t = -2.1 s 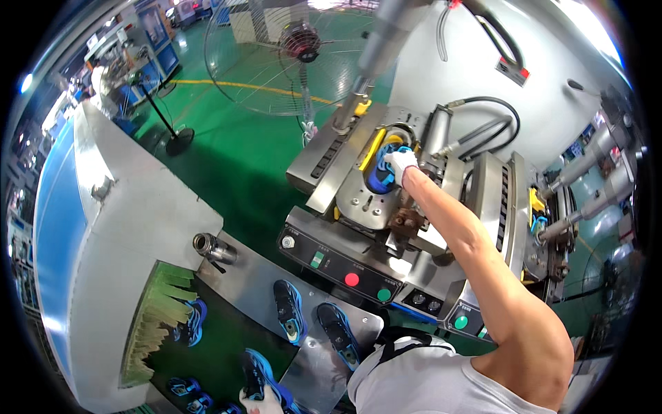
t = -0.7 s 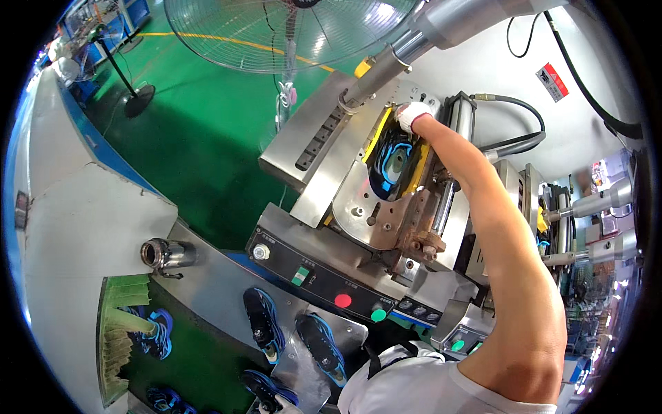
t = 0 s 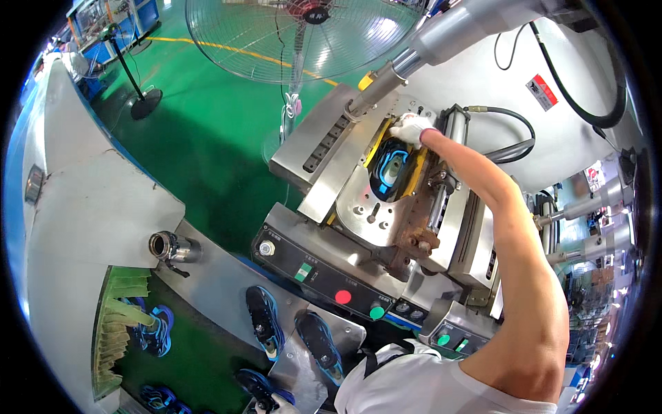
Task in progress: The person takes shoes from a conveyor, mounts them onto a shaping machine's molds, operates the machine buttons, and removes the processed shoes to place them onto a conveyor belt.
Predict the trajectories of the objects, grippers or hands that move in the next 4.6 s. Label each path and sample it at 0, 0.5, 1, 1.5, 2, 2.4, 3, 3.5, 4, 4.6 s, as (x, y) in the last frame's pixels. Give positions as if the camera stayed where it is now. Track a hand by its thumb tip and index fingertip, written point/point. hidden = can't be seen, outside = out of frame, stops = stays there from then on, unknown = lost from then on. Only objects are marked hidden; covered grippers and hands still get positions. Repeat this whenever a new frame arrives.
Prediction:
black and blue sneaker: (391, 169) (392, 176) (412, 178) (412, 178) (412, 178) (412, 178) hidden hidden hidden hidden
black and blue sneaker: (263, 389) (261, 386) (263, 382) (259, 375) (276, 399) (276, 404) (280, 409) stops
black and blue sneaker: hidden hidden outside outside outside outside outside outside (251, 404) (482, 371)
left hand: (273, 394)/(256, 405) (273, 392)/(258, 402) (278, 390)/(261, 395) (279, 382)/(263, 385) (291, 405)/(275, 408) (292, 411)/outside outside outside outside (522, 308)/(529, 289)
right hand: (395, 134)/(405, 135) (385, 145)/(389, 143) (395, 131)/(393, 130) (364, 301)/(360, 276) (385, 345)/(388, 322) (406, 355)/(409, 337) (311, 401)/(310, 385) outside/(277, 394) outside/(284, 400) (480, 386)/(477, 378)

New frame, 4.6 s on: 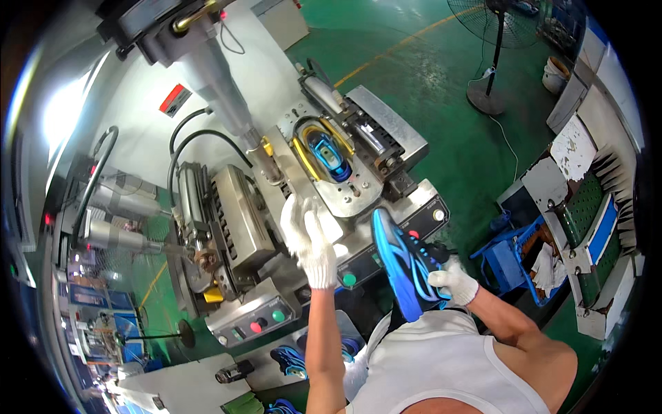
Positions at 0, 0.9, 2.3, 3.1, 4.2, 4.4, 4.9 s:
black and blue sneaker: (380, 396) (380, 396) (380, 396) (347, 360) (596, 184) (593, 200) (593, 200)
black and blue sneaker: (409, 265) (353, 172) (316, 136) stops
black and blue sneaker: (330, 155) (315, 236) (337, 375) (372, 351) (615, 242) hidden hidden
left hand: (311, 216)/(294, 201) (301, 272)/(294, 260) (377, 406)/outside (362, 373)/(340, 368) (592, 202)/(589, 173) (551, 257)/(555, 234) outside
right hand: (426, 279)/(420, 271) (364, 181)/(368, 182) (357, 363)/(328, 350) (385, 361)/(402, 344) (611, 244)/(620, 248) (602, 242)/(613, 237) (413, 310)/(409, 286)

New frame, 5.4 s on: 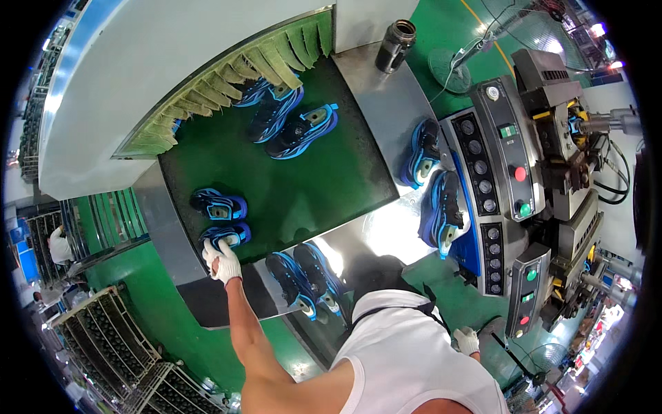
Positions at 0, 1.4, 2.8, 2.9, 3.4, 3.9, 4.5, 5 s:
black and blue sneaker: hidden (577, 145) (337, 257) (331, 273) (328, 263) (342, 267) stops
black and blue sneaker: (225, 236) (549, 277) (536, 118) (538, 119) (555, 121) (573, 123) stops
black and blue sneaker: (218, 205) (218, 205) (218, 205) (218, 205) (218, 205) (218, 205) (281, 217) (522, 289)
left hand: (223, 238)/(208, 239) (569, 149)/(572, 131) (341, 255)/(314, 256) (330, 272)/(308, 276) (343, 269)/(314, 277) (234, 224)/(209, 227) (268, 223)/(259, 217) (528, 272)/(547, 262)
right hand: (456, 331)/(462, 329) (540, 299)/(545, 276) (546, 113)/(544, 117) (544, 110)/(542, 115) (552, 120)/(560, 113) (499, 210)/(511, 200) (439, 252)/(452, 223) (486, 282)/(488, 270)

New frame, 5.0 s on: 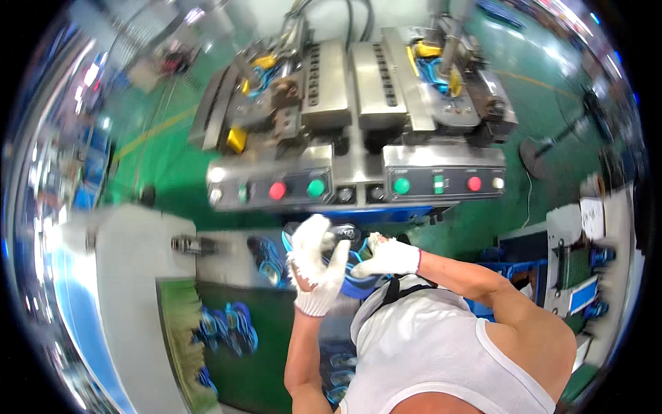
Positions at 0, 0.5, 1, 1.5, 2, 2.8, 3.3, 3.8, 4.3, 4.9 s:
black and blue sneaker: (341, 357) (341, 357) (341, 357) (341, 357) (341, 357) (341, 357) (320, 348) (345, 274) (540, 290) (600, 267)
black and blue sneaker: (431, 72) (431, 72) (427, 92) (396, 167) (322, 339) (321, 330) (312, 325) (382, 275) (564, 319) (595, 320)
black and blue sneaker: (346, 264) (495, 184) (512, 192) (454, 88) (426, 87) (445, 72) stops
left hand: (340, 243)/(327, 222) (430, 105)/(417, 91) (426, 91)/(414, 87) (370, 187)/(357, 173) (318, 344)/(301, 351) (339, 353)/(322, 364) (329, 348)/(314, 355) (349, 299)/(327, 282) (514, 297)/(527, 270) (589, 268)/(596, 245)
right hand: (357, 274)/(370, 248) (496, 212)/(489, 196) (506, 225)/(506, 217) (456, 90)/(454, 92) (423, 89)/(428, 90) (358, 275)/(336, 248) (324, 330)/(323, 311) (386, 296)/(388, 275) (538, 327)/(545, 320) (582, 313)/(584, 324)

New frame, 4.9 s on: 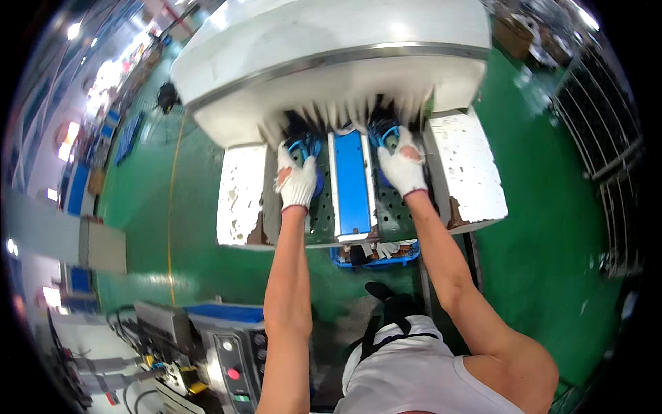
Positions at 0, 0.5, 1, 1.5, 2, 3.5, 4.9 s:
black and blue sneaker: (303, 150) (280, 204) stops
black and blue sneaker: (388, 140) (350, 231) stops
black and blue sneaker: hidden hidden hidden outside outside outside (398, 392)
left hand: (310, 164)/(281, 148) (313, 380)/(306, 378) outside outside outside outside outside
right hand: (380, 150)/(401, 130) (310, 307)/(300, 292) (307, 366)/(294, 361) outside/(314, 412) outside outside/(209, 412) outside

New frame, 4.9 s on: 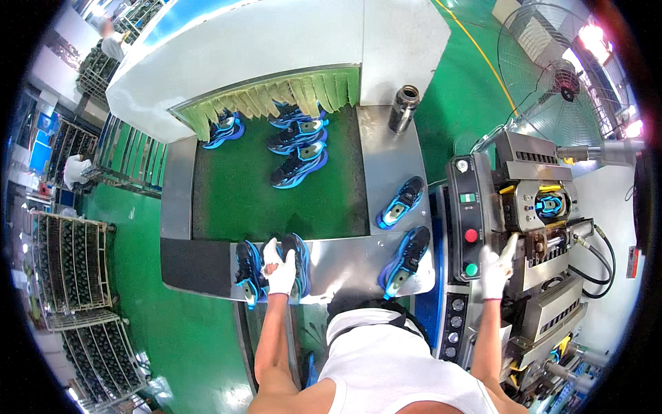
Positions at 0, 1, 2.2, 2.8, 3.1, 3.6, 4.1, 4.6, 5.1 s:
black and blue sneaker: (544, 357) (544, 357) (544, 357) (544, 357) (544, 357) (532, 339) (491, 342) (329, 266) (347, 264)
black and blue sneaker: (224, 131) (227, 130) (261, 204) (502, 355) (466, 406) outside (537, 372) (537, 338) (535, 354)
left hand: (292, 250)/(274, 238) (217, 130)/(211, 127) (288, 195)/(288, 186) (479, 359)/(488, 360) (538, 360)/(549, 349) (535, 338)/(539, 323) (481, 329)/(487, 319) (327, 272)/(310, 254) (344, 284)/(331, 266)
right hand: (493, 250)/(518, 235) (409, 346)/(430, 342) (280, 299)/(282, 279) (457, 347)/(470, 341) (444, 408)/(446, 401) outside (531, 372)/(530, 368) (534, 336)/(531, 342) (468, 325)/(491, 317)

